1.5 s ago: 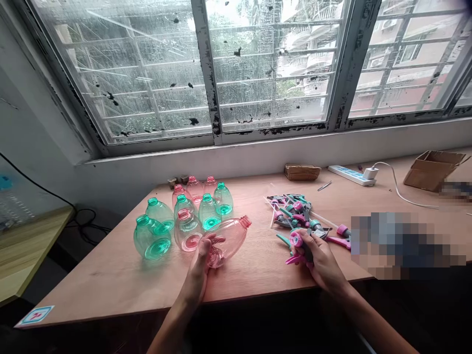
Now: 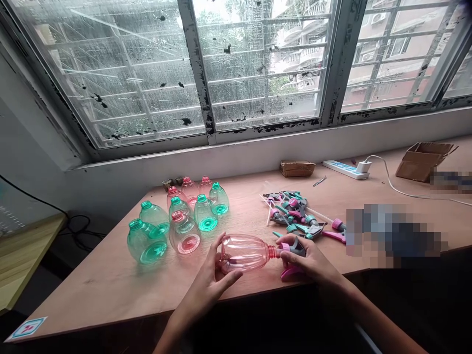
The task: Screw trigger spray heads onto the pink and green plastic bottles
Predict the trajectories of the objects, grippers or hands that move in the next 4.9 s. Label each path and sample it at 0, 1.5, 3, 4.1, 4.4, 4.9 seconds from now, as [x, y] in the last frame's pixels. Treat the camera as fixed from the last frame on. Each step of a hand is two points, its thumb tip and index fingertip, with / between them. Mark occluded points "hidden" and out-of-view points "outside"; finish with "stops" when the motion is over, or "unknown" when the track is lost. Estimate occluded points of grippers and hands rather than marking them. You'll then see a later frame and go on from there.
pink translucent plastic bottle: [246, 253] [251, 259] [252, 261] [251, 258] stops
left hand: [239, 269]/[226, 232] [237, 269]/[231, 239] [245, 285]/[234, 241] [244, 282]/[229, 236] stops

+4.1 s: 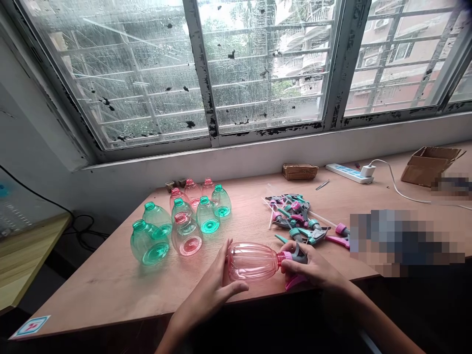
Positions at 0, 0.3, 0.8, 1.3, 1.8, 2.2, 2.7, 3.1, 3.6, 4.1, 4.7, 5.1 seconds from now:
left hand: [246, 285]/[231, 238] [246, 286]/[234, 241] [245, 287]/[233, 240] [246, 289]/[239, 245] [243, 286]/[236, 242] [245, 295]/[230, 239] [243, 286]/[230, 238] [244, 287]/[232, 240] [246, 293]/[234, 241] [248, 297]/[231, 239] [247, 294]/[234, 239] [245, 288]/[232, 237]

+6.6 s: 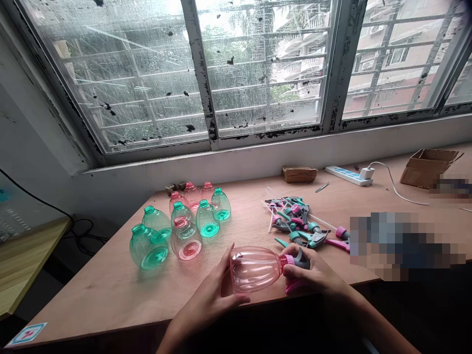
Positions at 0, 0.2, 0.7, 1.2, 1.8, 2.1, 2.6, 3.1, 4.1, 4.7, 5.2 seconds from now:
left hand: [245, 298]/[233, 245] [246, 297]/[232, 242] [246, 300]/[233, 244] [247, 302]/[232, 246] [243, 291]/[231, 241] [243, 290]/[231, 242] [239, 284]/[231, 243] [240, 284]/[235, 246] [240, 286]/[234, 245] [244, 294]/[231, 243] [244, 296]/[231, 244]

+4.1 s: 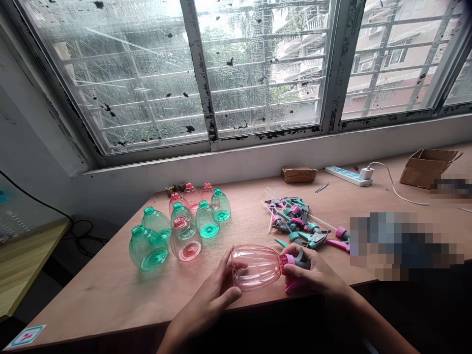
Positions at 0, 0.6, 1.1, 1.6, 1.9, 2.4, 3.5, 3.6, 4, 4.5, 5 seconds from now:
left hand: [240, 287]/[233, 246] [244, 295]/[231, 244] [244, 297]/[231, 244] [246, 301]/[232, 245] [244, 297]/[232, 245] stops

